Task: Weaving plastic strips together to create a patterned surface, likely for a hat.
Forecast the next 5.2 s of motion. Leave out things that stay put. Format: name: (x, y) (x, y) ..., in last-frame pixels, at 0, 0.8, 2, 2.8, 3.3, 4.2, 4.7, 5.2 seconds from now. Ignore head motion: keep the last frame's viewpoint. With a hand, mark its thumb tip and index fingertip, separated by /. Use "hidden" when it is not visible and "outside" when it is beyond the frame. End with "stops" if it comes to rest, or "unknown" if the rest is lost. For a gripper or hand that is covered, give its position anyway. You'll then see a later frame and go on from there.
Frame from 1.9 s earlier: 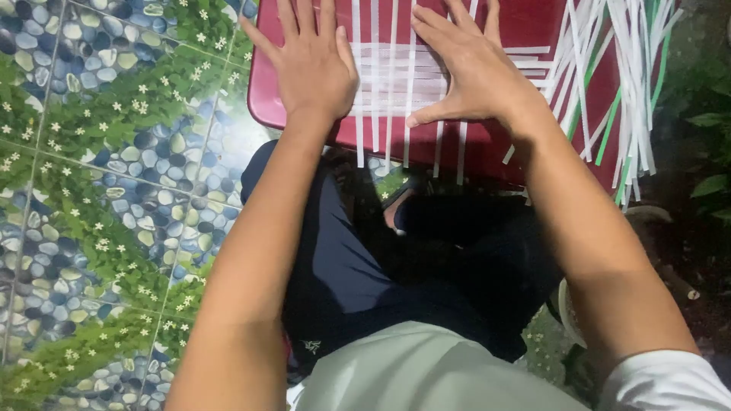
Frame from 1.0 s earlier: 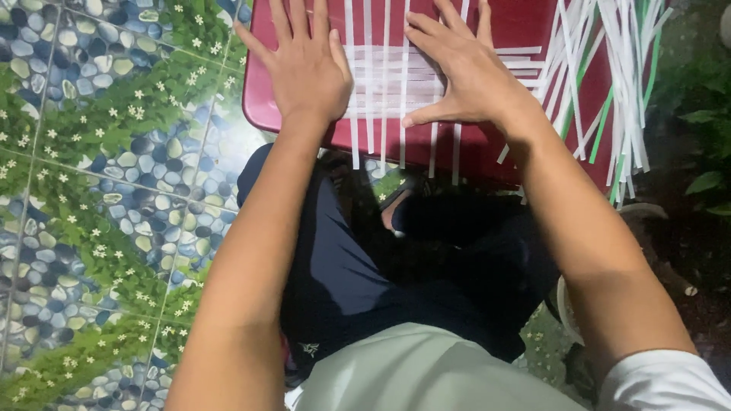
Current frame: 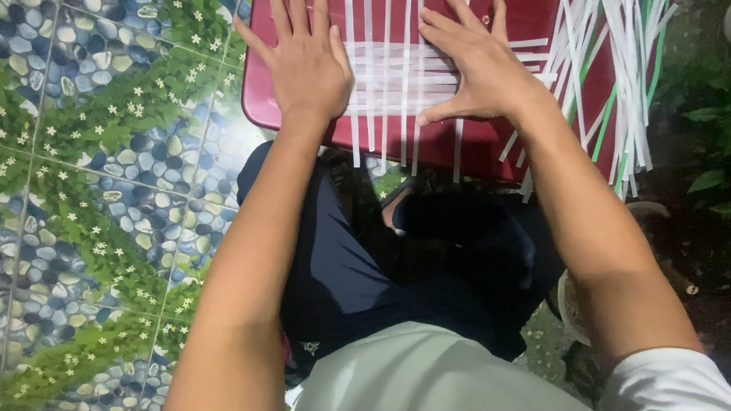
woven mat of white plastic strips: (400, 78) (400, 79) (400, 77) (400, 76) (410, 71) (421, 80) (406, 74) (372, 70)
left hand: (335, 27)/outside (335, 28)/outside (334, 26)/outside (334, 24)/outside (334, 10)/outside (488, 116)/(501, 65) (482, 121)/(490, 69) (450, 114)/(449, 65)
right hand: (421, 126)/(420, 20) (427, 131)/(426, 26) (439, 123)/(436, 27) (466, 109)/outside (555, 153)/(585, 117) (515, 187)/(519, 180) (517, 186)/(521, 179) (680, 232)/(673, 226)

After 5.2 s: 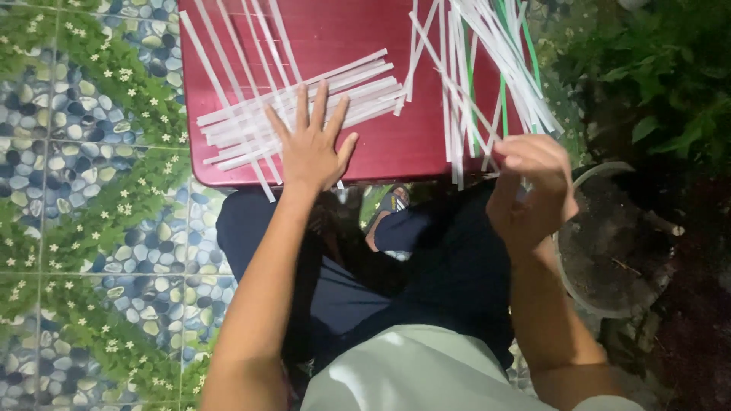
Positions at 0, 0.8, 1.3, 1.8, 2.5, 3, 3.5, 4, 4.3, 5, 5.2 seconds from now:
woven mat of white plastic strips: (286, 118) (253, 128) stops
single white plastic strip: hidden (435, 56) (419, 64) (422, 130) (405, 149) (392, 142) (390, 140) (389, 137) (390, 138) (379, 145) (378, 145)
left hand: (359, 133)/(347, 97) (329, 141)/(316, 106) (332, 139)/(317, 98) (330, 139)/(317, 105) (329, 138)/(316, 103) (329, 138)/(315, 104) (329, 138)/(314, 98) stops
right hand: (510, 163)/(501, 161) (407, 114)/(370, 79) (433, 112)/(429, 66) (420, 109)/(409, 89) (391, 127)/(393, 117) (380, 125)/(376, 114) (378, 111)/(371, 111) (377, 110)/(367, 116) (373, 111)/(368, 116) (357, 118)/(356, 114) (357, 119)/(356, 115)

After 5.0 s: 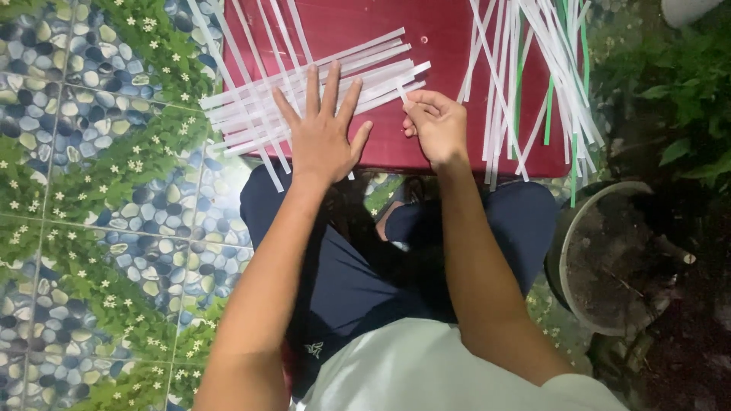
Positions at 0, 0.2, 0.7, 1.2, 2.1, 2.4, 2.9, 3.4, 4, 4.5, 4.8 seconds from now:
single white plastic strip: (425, 135) (424, 135) (430, 133) (426, 135) (412, 136) (399, 139) (388, 145) (386, 161) (398, 181) stops
left hand: (373, 121)/(362, 74) (374, 120)/(362, 75) (373, 120)/(361, 75) (372, 121)/(361, 75) (372, 120)/(359, 73) (374, 121)/(359, 73) (372, 128)/(342, 71) (373, 135)/(365, 82) (367, 125)/(363, 78) (371, 125)/(355, 78) (373, 128)/(356, 78)
right hand: (404, 104)/(404, 99) (405, 104)/(404, 100) (418, 104)/(417, 101) (409, 98)/(409, 96) (393, 104)/(392, 101) (379, 106)/(377, 103) (371, 116)/(382, 100) (362, 120)/(390, 97) (417, 78)/(450, 67) (420, 90)/(416, 91) (428, 73)/(430, 73)

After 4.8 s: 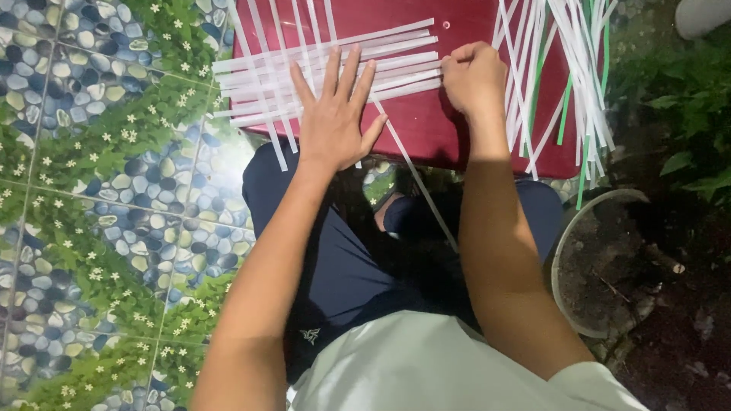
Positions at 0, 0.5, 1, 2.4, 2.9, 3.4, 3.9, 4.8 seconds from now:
single white plastic strip: (415, 172) (415, 172) (415, 172) (411, 149) (409, 144) (409, 144) (409, 143) (416, 148)
left hand: (389, 112)/(376, 58) (389, 113)/(366, 54) (391, 112)/(359, 50) stops
right hand: (449, 60)/(451, 59) (427, 59)/(444, 38) (393, 72)/(406, 54) (387, 78)/(396, 63) (368, 82)/(392, 67) (368, 78)/(395, 61) (372, 83)/(391, 64) (427, 68)/(437, 60)

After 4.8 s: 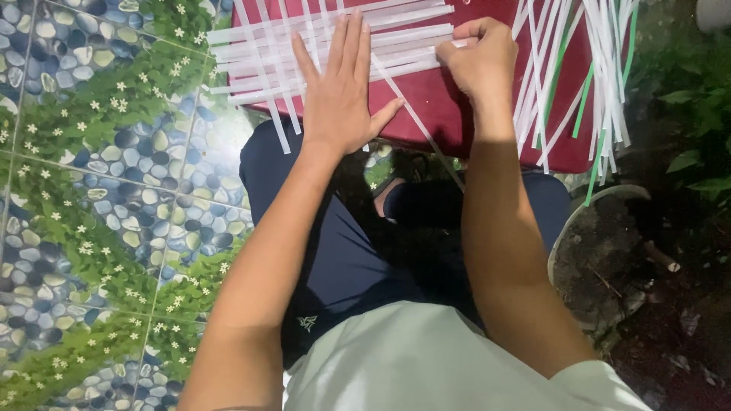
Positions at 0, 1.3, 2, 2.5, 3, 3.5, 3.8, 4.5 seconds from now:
single white plastic strip: (428, 135) (431, 127) (444, 122) (458, 114) (449, 119) (452, 118) (448, 115) (415, 130)
right hand: (444, 47)/(455, 38) (382, 58)/(388, 42) (382, 62)/(385, 41) (385, 59)/(394, 34) (394, 50)/(408, 42) (391, 53)/(427, 53) (433, 118)/(445, 103) (416, 121)/(415, 123)

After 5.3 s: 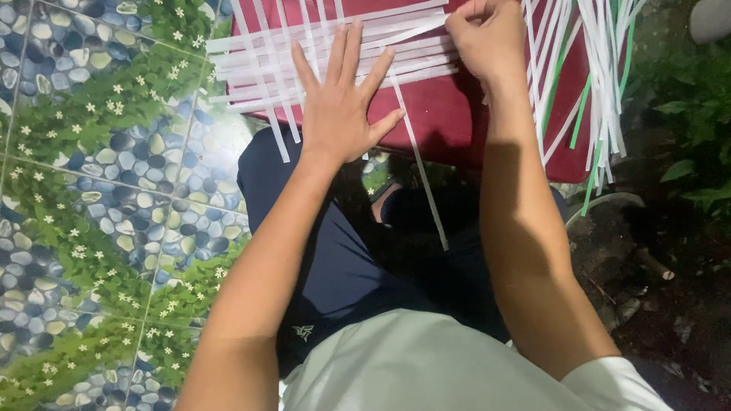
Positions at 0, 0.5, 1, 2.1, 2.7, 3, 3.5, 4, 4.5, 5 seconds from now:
single white plastic strip: (416, 148) (416, 148) (416, 148) (420, 140) (422, 139) (427, 142) (433, 143) (432, 143) (430, 153) (428, 158)
left hand: (409, 107)/(396, 43) (406, 108)/(386, 45) (404, 105)/(366, 35) stops
right hand: (456, 22)/(449, 23) (413, 72)/(432, 28) (421, 80)/(451, 43) (419, 128)/(417, 133) (419, 128)/(419, 133) (425, 130)/(424, 135) (432, 131)/(430, 142) (431, 129)/(429, 134) (424, 128)/(420, 135) (423, 129)/(417, 124)

